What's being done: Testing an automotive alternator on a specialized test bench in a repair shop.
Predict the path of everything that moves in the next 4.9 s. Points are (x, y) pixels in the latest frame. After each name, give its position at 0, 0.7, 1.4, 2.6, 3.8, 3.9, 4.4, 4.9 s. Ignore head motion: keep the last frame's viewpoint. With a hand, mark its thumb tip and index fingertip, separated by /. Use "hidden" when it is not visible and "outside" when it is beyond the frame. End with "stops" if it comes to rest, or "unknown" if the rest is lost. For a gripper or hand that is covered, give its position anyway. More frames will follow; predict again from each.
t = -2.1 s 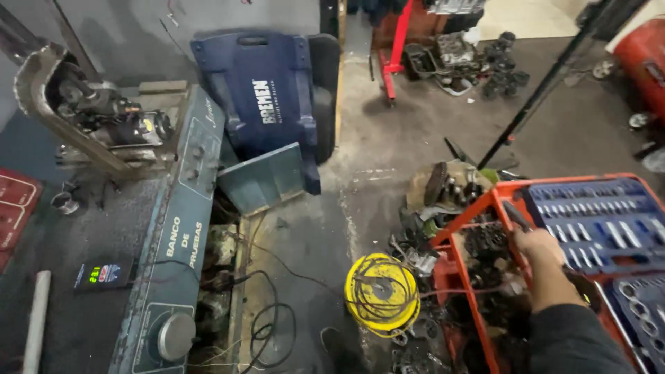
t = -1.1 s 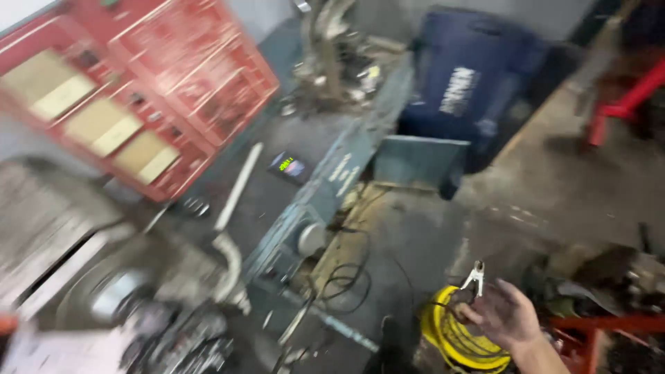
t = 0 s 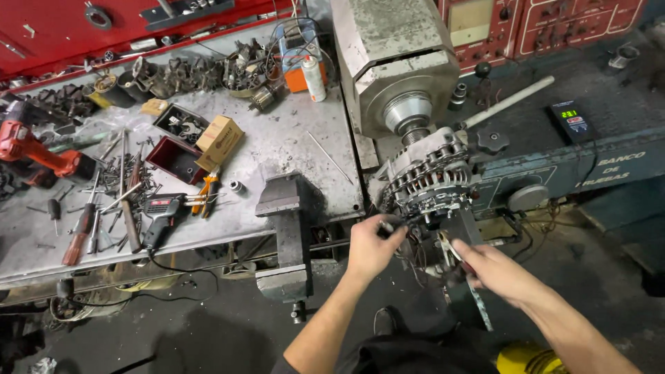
metal alligator clamp with red lead: (450, 252) (439, 236) (437, 232) (434, 232) (435, 228) (435, 227) (444, 249) (477, 287)
left hand: (404, 230)/(398, 223) (404, 228)/(398, 219) (405, 231)/(394, 226) (403, 227)/(393, 230) (403, 231)/(397, 240) (403, 232)/(398, 241) (404, 230)/(400, 238) (402, 232)/(387, 241)
right hand: (458, 244)/(458, 271) (443, 234)/(447, 261) (425, 247)/(452, 241) (427, 240)/(449, 258) (425, 241)/(450, 231) (424, 242)/(449, 230) (437, 262)/(460, 271) (463, 292)/(487, 284)

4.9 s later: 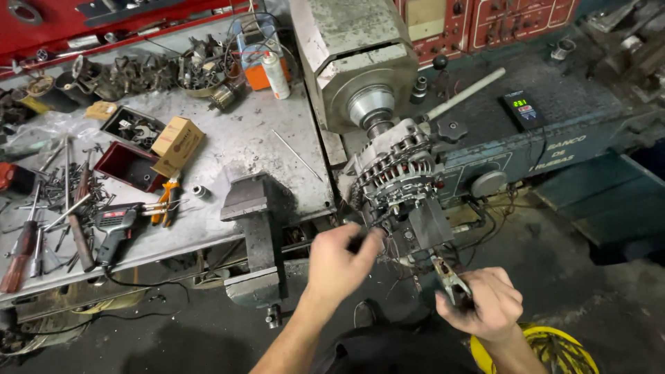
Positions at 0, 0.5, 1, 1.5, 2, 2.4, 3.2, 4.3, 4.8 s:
metal alligator clamp with red lead: (451, 282) (454, 286) (453, 285) (429, 248) (411, 236) (406, 226) (401, 229) stops
black star knob: (452, 130) (452, 130) (452, 130) (452, 130) (452, 130) (452, 130) (452, 130) (443, 126) (469, 122)
left hand: (376, 233)/(362, 243) (432, 268)/(438, 258) (419, 258)/(420, 253) (343, 241)/(347, 251) (377, 229)/(371, 230) (377, 228)/(369, 223) (366, 235)/(360, 238) unknown
right hand: (438, 288)/(460, 279) (441, 293)/(463, 285) (441, 292)/(459, 284) (420, 258)/(446, 264) (408, 247)/(431, 258) (400, 237)/(416, 253) (395, 249)/(415, 237) (424, 138)/(436, 121) (476, 140)/(472, 133)

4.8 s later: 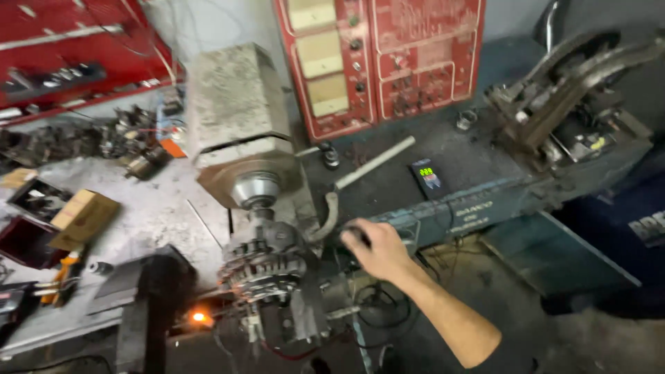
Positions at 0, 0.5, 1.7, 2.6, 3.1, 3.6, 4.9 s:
black star knob: (281, 237) (281, 237) (281, 237) (281, 237) (281, 237) (281, 237) (302, 260)
right hand: (345, 237)/(350, 225) (365, 250)/(361, 251) (364, 271)/(367, 279) (353, 270)/(357, 279) (355, 278)/(361, 280) (360, 281)/(365, 278) (294, 254)/(310, 245)

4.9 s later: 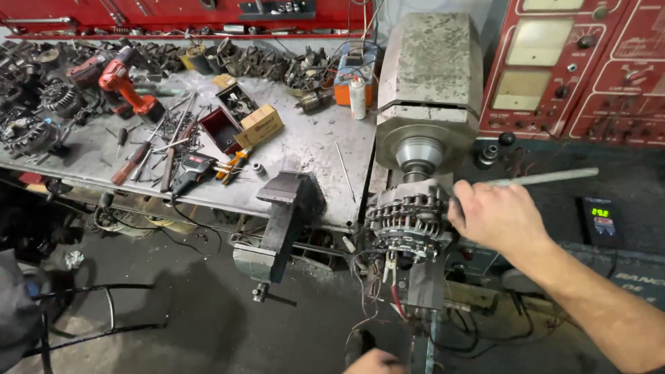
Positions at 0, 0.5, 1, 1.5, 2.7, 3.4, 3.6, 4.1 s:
left hand: (392, 364)/(392, 362) (391, 292)/(394, 287) (394, 297)/(393, 290) (395, 292)/(390, 278) (395, 295)/(391, 281) (399, 293)/(400, 276) stops
right hand: (453, 203)/(472, 201) (445, 202)/(459, 199) (444, 198)/(459, 196) (443, 200)/(457, 197) (446, 198)/(460, 195) stops

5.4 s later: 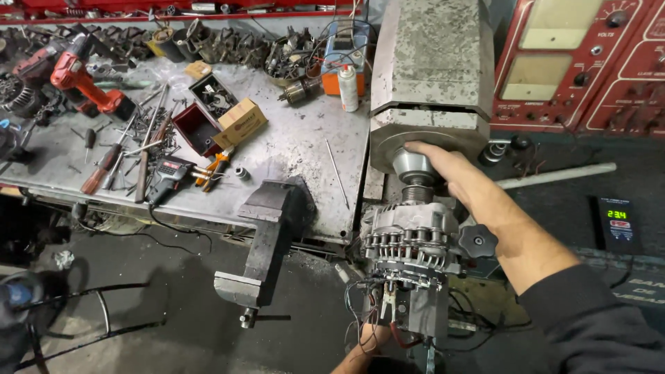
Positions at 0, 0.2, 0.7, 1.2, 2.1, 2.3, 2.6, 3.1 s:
metal alligator clamp with red lead: (389, 303) (389, 303) (389, 303) (371, 320) outside outside outside outside
small test lamp with wires: (343, 273) (343, 273) (343, 273) (326, 284) (344, 280) (344, 280) (348, 307) (340, 294)
left hand: (395, 339)/(395, 331) (398, 326)/(398, 318) (358, 372)/(359, 373) (342, 302)/(346, 293) (334, 300)/(301, 267) (370, 325)/(350, 279) (360, 321)/(357, 293) (360, 299)/(350, 294)
right hand: (409, 145)/(412, 159) (409, 148)/(414, 163) (492, 190)/(492, 187) (367, 335)/(396, 336) outside outside outside outside

